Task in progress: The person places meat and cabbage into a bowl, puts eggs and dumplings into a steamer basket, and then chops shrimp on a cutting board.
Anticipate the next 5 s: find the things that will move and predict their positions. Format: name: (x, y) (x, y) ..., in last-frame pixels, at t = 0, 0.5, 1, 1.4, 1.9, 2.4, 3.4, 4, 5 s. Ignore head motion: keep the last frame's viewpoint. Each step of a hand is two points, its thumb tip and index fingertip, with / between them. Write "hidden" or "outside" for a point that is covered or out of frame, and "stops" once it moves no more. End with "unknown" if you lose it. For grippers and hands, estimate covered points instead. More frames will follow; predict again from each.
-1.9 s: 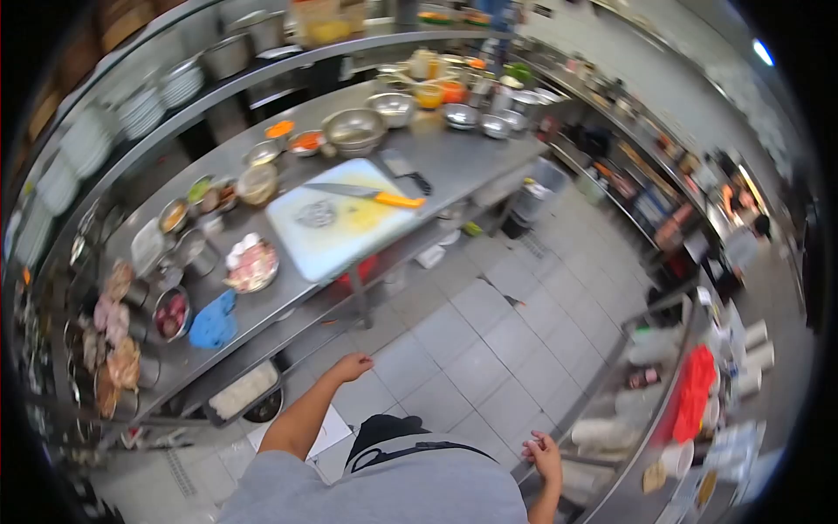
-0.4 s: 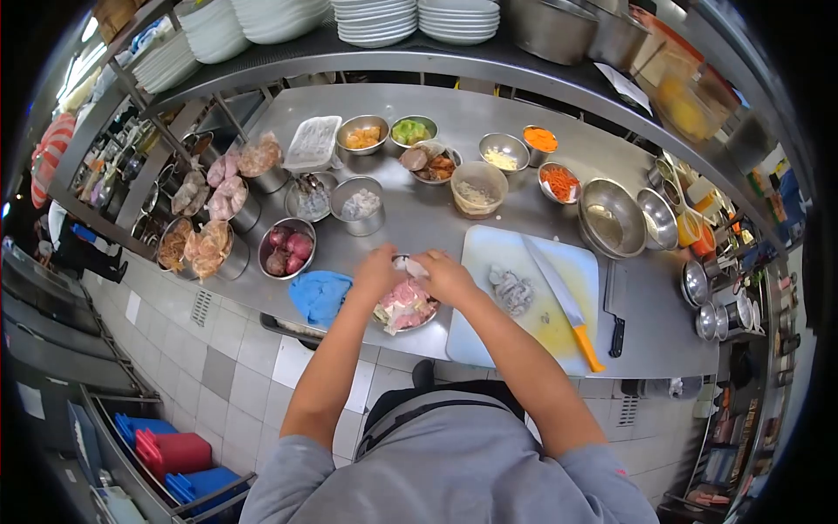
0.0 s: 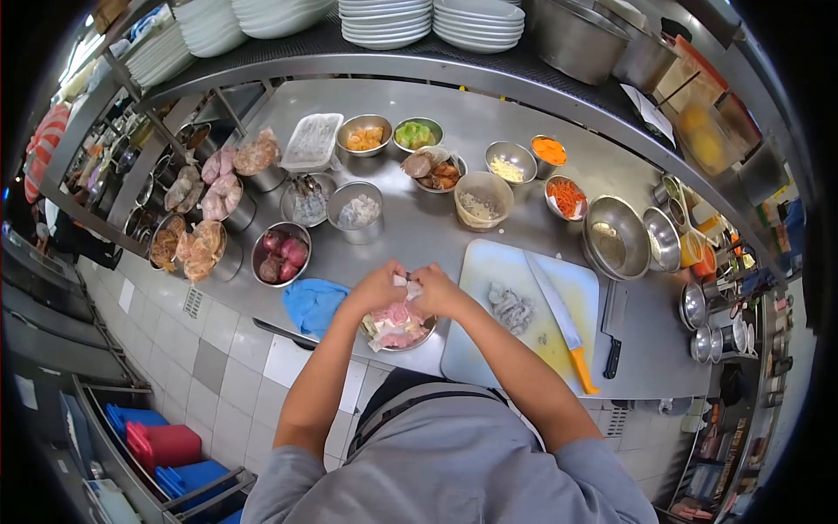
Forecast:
steel bowl of raw meat and cabbage: (398, 322) (398, 322) (398, 322) (398, 322) (393, 310) (549, 312) (618, 176) hidden hidden
left hand: (406, 293)/(400, 278) (424, 276)/(424, 262) (487, 272)/(490, 249) (346, 302)/(345, 295) (361, 317)/(362, 317) (512, 302)/(510, 304) (457, 419)/(460, 418) (528, 316)/(522, 309) unknown
right hand: (413, 299)/(412, 275) (422, 294)/(428, 273) (504, 257)/(503, 244) (513, 270)/(510, 251) (480, 300)/(480, 288) (583, 335)/(578, 332) (622, 187)/(623, 178) (641, 294)/(637, 289) (592, 421)/(593, 405)

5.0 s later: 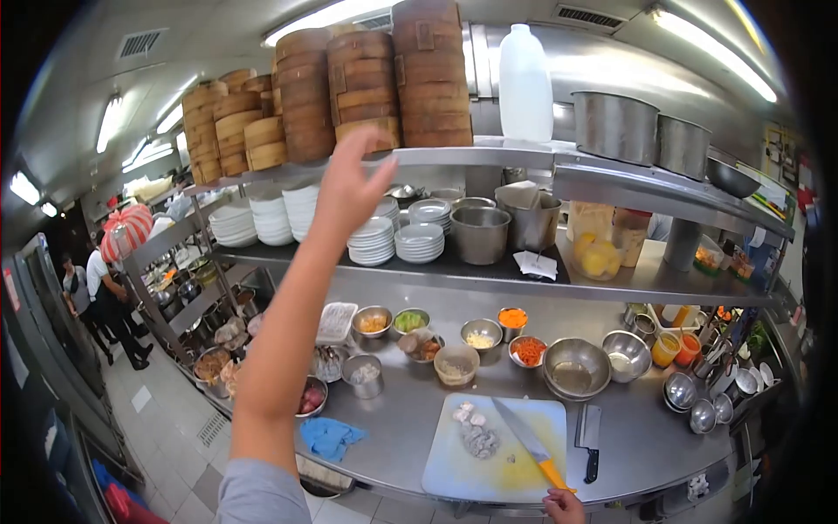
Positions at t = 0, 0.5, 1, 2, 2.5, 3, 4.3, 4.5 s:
perforated metal steamer liner: hidden hidden hidden hidden (458, 336) (413, 433) stops

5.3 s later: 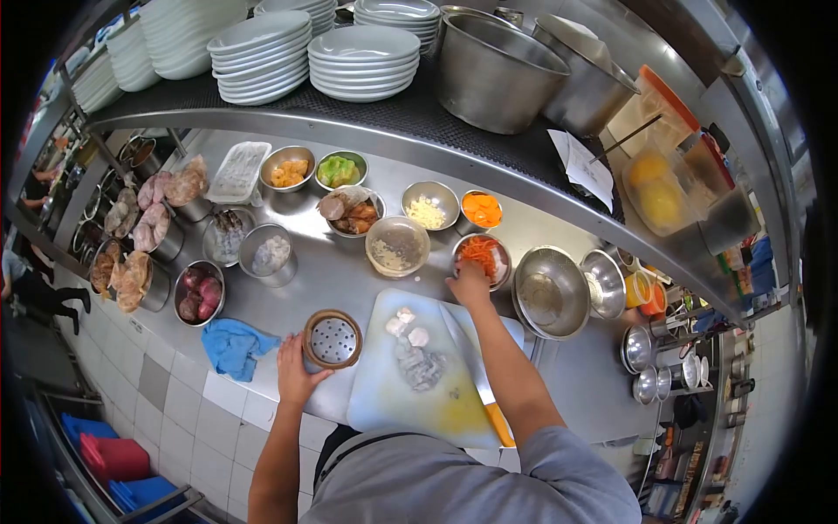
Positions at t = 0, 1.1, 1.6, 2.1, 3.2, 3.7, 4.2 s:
steel bowl of shredded carrot: (481, 261) (451, 274) stops
steel cup of carrot slices: (481, 211) (482, 228) stops
round carrot slice: hidden hidden (500, 216) (335, 348) (326, 351) stops
round carrot slice: hidden hidden (501, 216) (343, 337) (329, 326) stops
round carrot slice: hidden hidden hidden hidden hidden (484, 217) (363, 319)
right hand: (445, 277)/(458, 262) (492, 224)/(488, 210) (506, 213)/(502, 204) (335, 343)/(329, 337) (480, 216)/(480, 210) (477, 217)/(487, 215) (368, 314)/(364, 302)

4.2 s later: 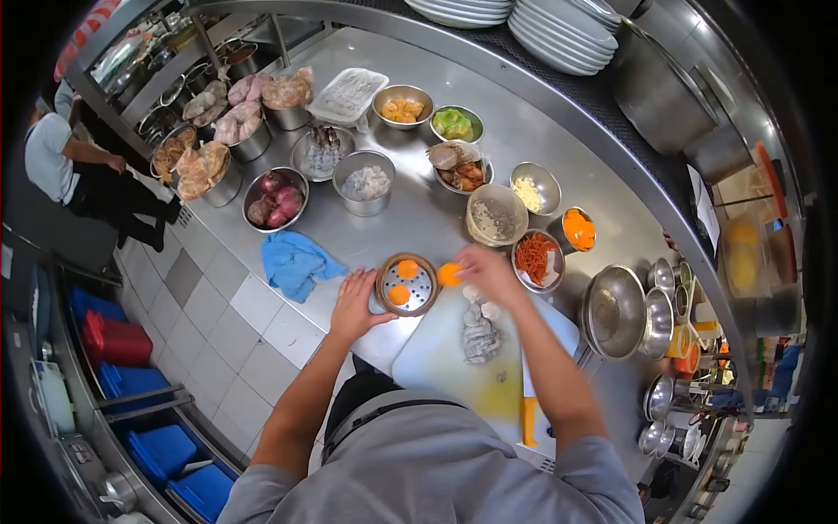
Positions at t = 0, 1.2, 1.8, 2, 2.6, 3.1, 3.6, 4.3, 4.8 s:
white dumpling: (471, 293) (463, 278) (469, 270) (423, 279) (404, 295) stops
white dumpling: (484, 282) (484, 282) (484, 282) (484, 282) (466, 274) (450, 266) (396, 275) stops
white dumpling: (491, 310) (491, 310) (491, 310) (491, 310) (491, 310) (491, 310) (491, 310) (497, 294) (420, 289)
round carrot slice: (449, 275) (421, 291) (421, 291) (421, 291) (421, 291) (421, 291) (421, 291) (421, 291) hidden
left hand: (395, 314)/(376, 266) (395, 315)/(377, 269) (393, 313)/(373, 267) (392, 314)/(373, 268) (394, 314)/(375, 267) (394, 313)/(374, 267) (394, 314)/(375, 267) (385, 279)/(404, 259) (397, 286)/(417, 262)
right hand: (459, 272)/(458, 258) (465, 277)/(457, 266) (467, 280)/(458, 260) (420, 289)/(416, 269) (437, 282)/(433, 267) (451, 267)/(444, 253) (412, 268)/(414, 262) (500, 299)/(492, 284) (422, 291)/(417, 276)

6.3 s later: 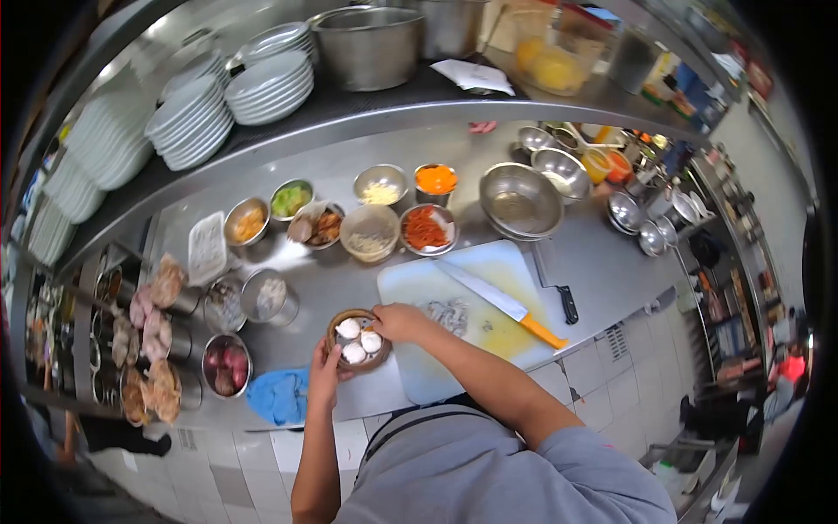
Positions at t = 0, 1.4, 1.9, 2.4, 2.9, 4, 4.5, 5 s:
white dumpling: (354, 352) (554, 145) hidden hidden hidden hidden hidden hidden
white dumpling: (348, 329) (548, 133) hidden hidden hidden hidden hidden hidden
white dumpling: (371, 341) (570, 140) hidden hidden hidden hidden hidden hidden
small bamboo steamer basket: (357, 341) (547, 148) hidden hidden hidden hidden hidden hidden
white paper order ticket: hidden (718, 90) (714, 89) (590, 39) (468, 67) (476, 78) stops
chef's knife with yellow handle: (504, 303) (504, 303) (504, 303) (504, 303) (504, 303) (508, 318) (488, 349) (518, 325)
raw peeled shrimp: hidden hidden hidden hidden hidden hidden (453, 309) (506, 329)
left hand: (338, 345)/(332, 334) (548, 146)/(535, 148) (459, 359)/(448, 354) (418, 377)/(406, 369) (346, 432)/(340, 426) (466, 318)/(464, 301) (457, 304)/(453, 298) (499, 332)/(493, 318)
right hand: (375, 321)/(378, 316) (678, 255)/(671, 250) (720, 86)/(716, 87) (602, 45)/(593, 27) (473, 66)/(474, 57) (542, 345)/(535, 332) (538, 376)/(531, 360) (563, 354)/(558, 338)

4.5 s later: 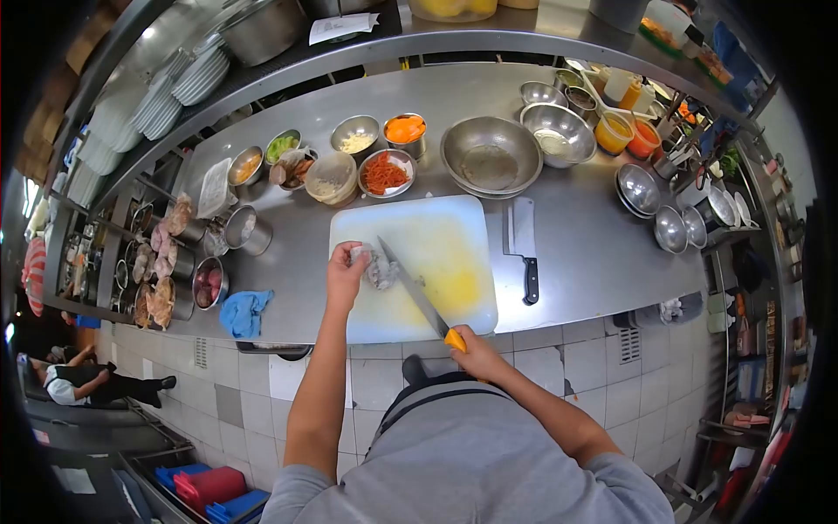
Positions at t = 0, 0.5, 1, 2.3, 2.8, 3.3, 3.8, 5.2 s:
chef's knife with yellow handle: (428, 308) (466, 290) (468, 292) (458, 290) (454, 292) (449, 284) (441, 275) (442, 284)
raw peeled shrimp: (360, 253) (431, 288) (436, 285) (435, 278) (435, 277) (435, 280) (438, 277) (437, 286)
left hand: (365, 249)/(363, 242) (422, 289)/(419, 273) (440, 291)/(434, 277) (434, 283)/(430, 280) (433, 281)/(429, 278) (430, 283)/(426, 279) (429, 281)/(426, 276) (423, 290)/(422, 283)
right hand: (451, 348)/(453, 329) (490, 333)/(491, 313) (485, 333)/(486, 312) (473, 325)/(476, 314) (468, 331)/(473, 320) (461, 324)/(467, 312) (453, 313)/(457, 298) (451, 324)/(461, 314)

